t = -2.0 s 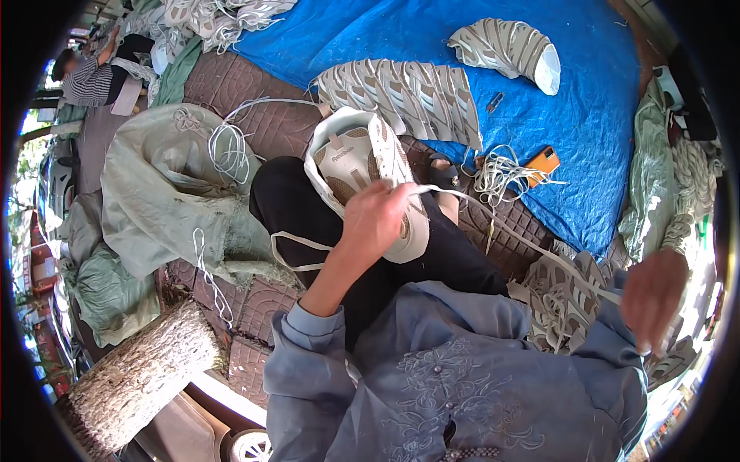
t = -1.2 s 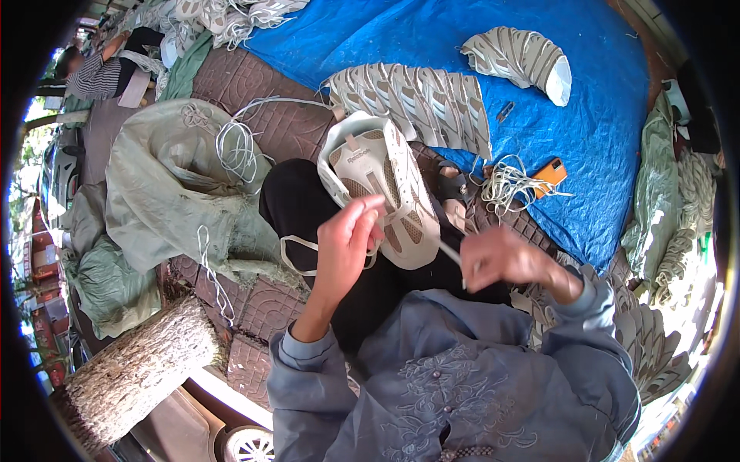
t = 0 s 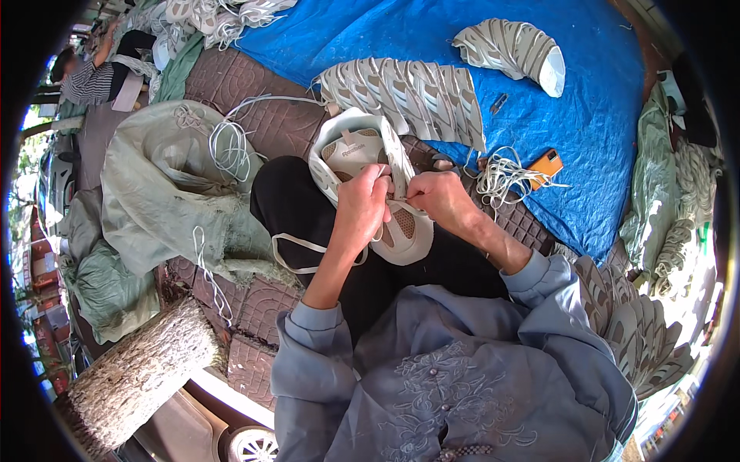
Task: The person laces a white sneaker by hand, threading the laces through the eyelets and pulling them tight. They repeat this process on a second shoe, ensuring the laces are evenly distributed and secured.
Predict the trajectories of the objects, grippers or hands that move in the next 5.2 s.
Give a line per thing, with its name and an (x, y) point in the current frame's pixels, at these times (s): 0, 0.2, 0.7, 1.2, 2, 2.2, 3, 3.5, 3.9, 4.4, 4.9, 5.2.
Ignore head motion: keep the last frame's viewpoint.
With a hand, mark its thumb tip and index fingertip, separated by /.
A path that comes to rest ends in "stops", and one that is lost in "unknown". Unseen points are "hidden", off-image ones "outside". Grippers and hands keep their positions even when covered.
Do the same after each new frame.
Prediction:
white and beige sneaker upper: (376, 179) (375, 175) (363, 162) (358, 165) (360, 164) (358, 164) (360, 164) (371, 170) (370, 171) (372, 174) (365, 167) (365, 176)
flat white shoelace: (402, 201) (400, 201) (380, 185) (376, 178) (382, 184) (380, 187) (373, 179) (357, 217) (357, 215) (358, 212) (367, 176) (364, 170)
left hand: (383, 179)/(389, 174) (384, 181)/(390, 175) (362, 165)/(372, 154) (365, 172)/(374, 162) (369, 165)/(369, 155) (366, 168)/(366, 155) (366, 166)/(365, 156) (372, 168)/(375, 168) (376, 165)/(377, 161) (379, 171)/(377, 167) (366, 169)/(365, 161) (355, 164)/(366, 151)
right hand: (412, 201)/(411, 198) (411, 197)/(410, 197) (391, 174)/(393, 176) (393, 182)/(381, 170) (392, 178)/(394, 172) (388, 180)/(390, 174) (388, 177)/(392, 172) (393, 182)/(396, 177) (392, 179)/(397, 174) (392, 180)/(397, 175) (378, 179)/(380, 174) (376, 160)/(378, 156)

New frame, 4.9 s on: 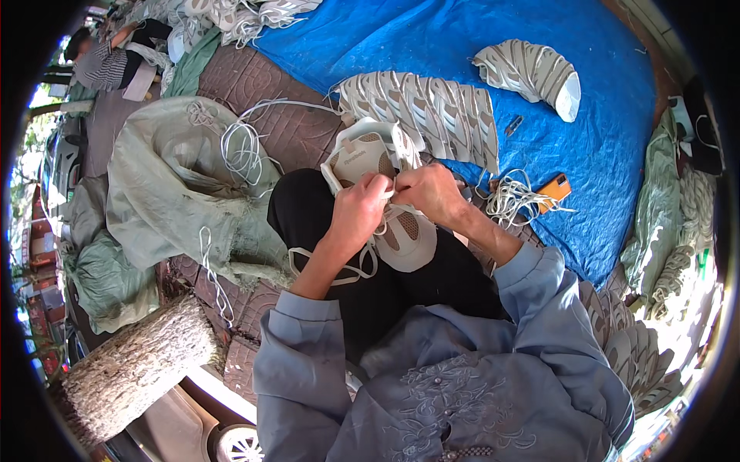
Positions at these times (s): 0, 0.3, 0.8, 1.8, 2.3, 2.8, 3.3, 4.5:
white and beige sneaker upper: (384, 187) (384, 197) (387, 205) (385, 196) (383, 212) stops
flat white shoelace: (386, 196) (384, 191) (381, 194) (370, 212) (359, 164) (335, 178) (283, 151) (407, 164)
left hand: (386, 190)/(387, 183) (376, 185)/(388, 172) (382, 184)/(396, 188) (287, 127)/(292, 125) (316, 89)/(336, 95) (302, 90)/(330, 92) (128, 8)/outside (409, 266)/(402, 250)
right hand: (397, 200)/(399, 195) (397, 183)/(399, 179) (380, 179)/(377, 169) (422, 223)/(417, 206) (353, 115)/(353, 106) (296, 86)/(288, 66) (347, 203)/(323, 191) (394, 24)/(389, 40)

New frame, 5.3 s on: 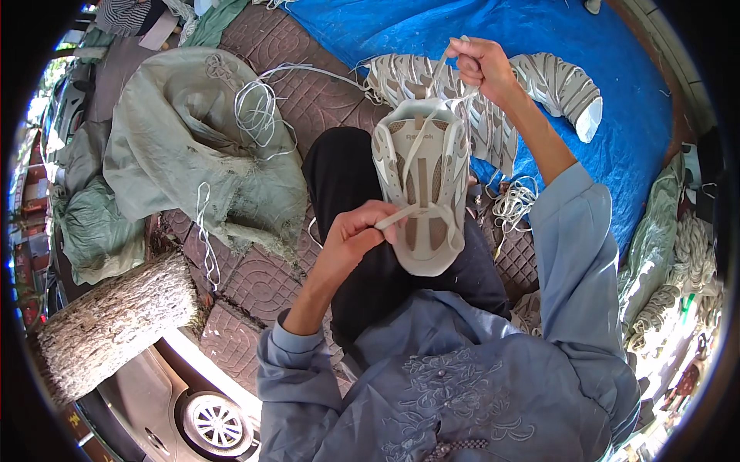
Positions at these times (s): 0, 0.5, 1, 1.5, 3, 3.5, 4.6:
flat white shoelace: (416, 156) (436, 148) (434, 150) (436, 152) (420, 134) (413, 155) (420, 188)
left hand: (383, 232)/(396, 234) (380, 234)/(383, 240) (401, 221)/(405, 220) (368, 218)/(367, 212) (407, 204)/(411, 196) (395, 200)/(400, 190) (411, 207)/(414, 198)
right hand: (454, 36)/(450, 53) (479, 5)/(472, 20) (461, 7)/(456, 24) (475, 6)/(472, 22) (396, 21)/(404, 16) (418, 112)/(427, 109) (427, 144)/(426, 143)

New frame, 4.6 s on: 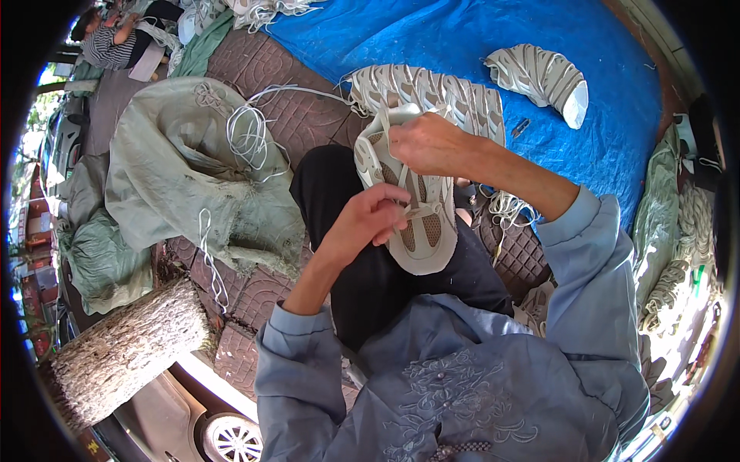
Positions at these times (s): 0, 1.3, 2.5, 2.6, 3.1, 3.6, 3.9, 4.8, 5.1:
white and beige sneaker upper: (413, 194) (413, 169) (409, 189) stops
flat white shoelace: (407, 196) (417, 138) (362, 156) (363, 170) (355, 182) (348, 183) (346, 185) (356, 200) (403, 215)
left hand: (399, 215)/(402, 206) (403, 193)/(414, 174) (386, 161)/(390, 160) (349, 153)/(355, 158) (294, 126)/(320, 137) (275, 128)/(297, 131) (274, 134)/(295, 137) (247, 265)/(241, 263) (393, 200)/(395, 186)
right hand: (410, 152)/(408, 151) (443, 105)/(441, 105) unknown

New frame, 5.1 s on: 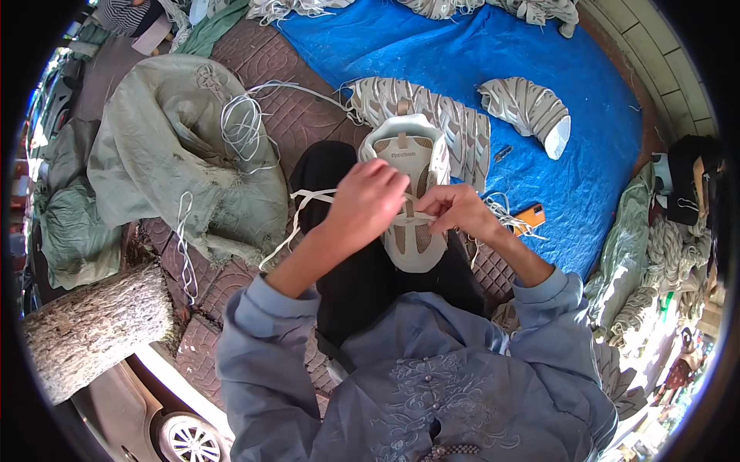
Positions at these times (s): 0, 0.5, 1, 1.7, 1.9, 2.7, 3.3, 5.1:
flat white shoelace: (399, 214) (412, 206) (402, 194) (397, 165) (400, 149) (375, 192) (362, 95) (365, 209)
left hand: (391, 198)/(396, 185) (398, 196)/(398, 193) (396, 177)/(397, 181) (367, 109)/(366, 109) (379, 95)/(377, 100) (367, 199)/(374, 199) (438, 100)/(437, 100) (158, 189)/(165, 179)
right hand: (432, 231)/(418, 209) (435, 216)/(435, 212) (431, 201)/(428, 195) (421, 213)/(422, 200) (423, 198)/(424, 182) (403, 182)/(387, 163) (420, 156)/(404, 150) (584, 134)/(579, 134)

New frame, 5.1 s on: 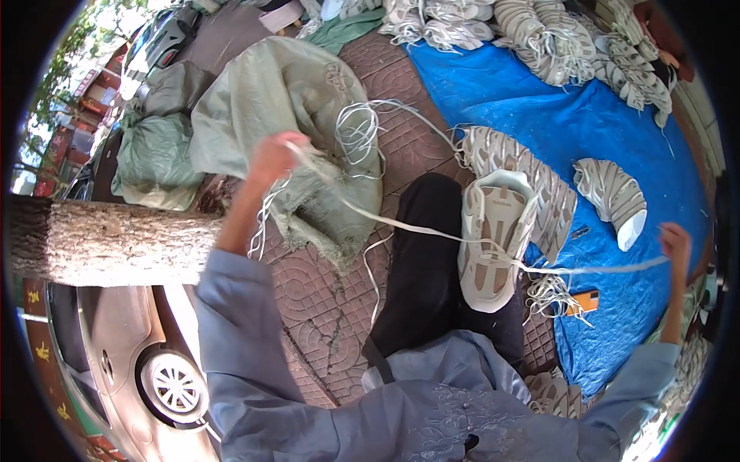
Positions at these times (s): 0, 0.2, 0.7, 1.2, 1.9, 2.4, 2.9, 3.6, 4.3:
flat white shoelace: (462, 239) (475, 236) (479, 241) (483, 242) (482, 242) (463, 240) (432, 229) (438, 233) (471, 255)
left hand: (285, 152)/(295, 146) (411, 198)/(424, 184) (432, 250)/(442, 234) (452, 215)/(456, 214) (469, 200)/(466, 191) (436, 178)/(440, 175) (471, 236)/(471, 236) (480, 257)/(484, 249) (472, 246)/(471, 250)
right hand: (664, 232)/(660, 232) (594, 240)/(592, 240) (549, 255)/(546, 253) (531, 255)/(529, 252) (512, 250)/(510, 249) (492, 250)/(493, 243) (491, 265)/(491, 257) (491, 266)/(490, 264) (482, 270)/(481, 264)

